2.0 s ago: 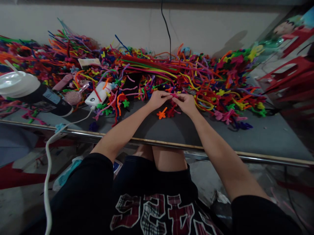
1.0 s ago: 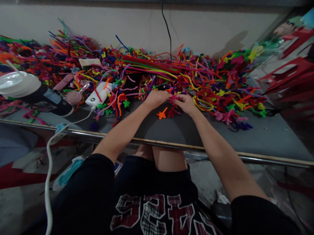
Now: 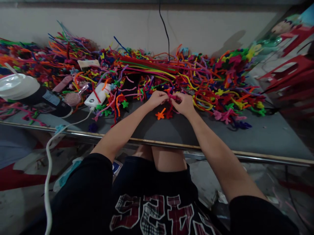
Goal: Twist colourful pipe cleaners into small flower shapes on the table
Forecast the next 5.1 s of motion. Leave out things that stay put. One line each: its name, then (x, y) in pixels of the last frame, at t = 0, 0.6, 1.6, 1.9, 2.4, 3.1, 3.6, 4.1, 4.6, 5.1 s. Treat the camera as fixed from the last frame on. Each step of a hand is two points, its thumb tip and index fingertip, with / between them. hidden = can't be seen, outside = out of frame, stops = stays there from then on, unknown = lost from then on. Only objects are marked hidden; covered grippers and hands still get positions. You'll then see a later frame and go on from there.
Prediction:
left hand: (168, 96)/(167, 101) (168, 96)/(171, 94) (171, 94)/(170, 97) (169, 93)/(170, 96) (170, 94)/(170, 96) (172, 94)/(172, 97) (170, 93)/(169, 97) (170, 94)/(169, 99) (170, 97)/(168, 102) (168, 98)/(170, 101)

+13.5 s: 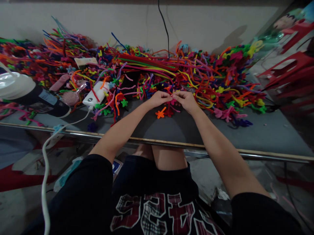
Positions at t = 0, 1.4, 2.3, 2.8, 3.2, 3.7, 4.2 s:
left hand: (175, 99)/(170, 103) (175, 96)/(170, 101) (176, 99)/(169, 102) (175, 94)/(169, 99) (176, 96)/(170, 101) (173, 101)/(169, 103) (173, 91)/(168, 96)

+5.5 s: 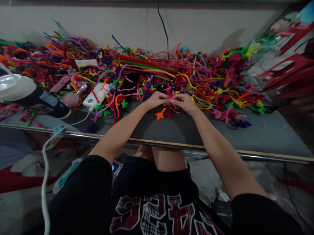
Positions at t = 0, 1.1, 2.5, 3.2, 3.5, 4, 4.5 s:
left hand: (174, 102)/(171, 103) (172, 97)/(173, 94) (173, 99)/(173, 98) (172, 99)/(173, 99) (171, 96)/(171, 96) stops
right hand: (169, 102)/(172, 102) (170, 97)/(174, 100) stops

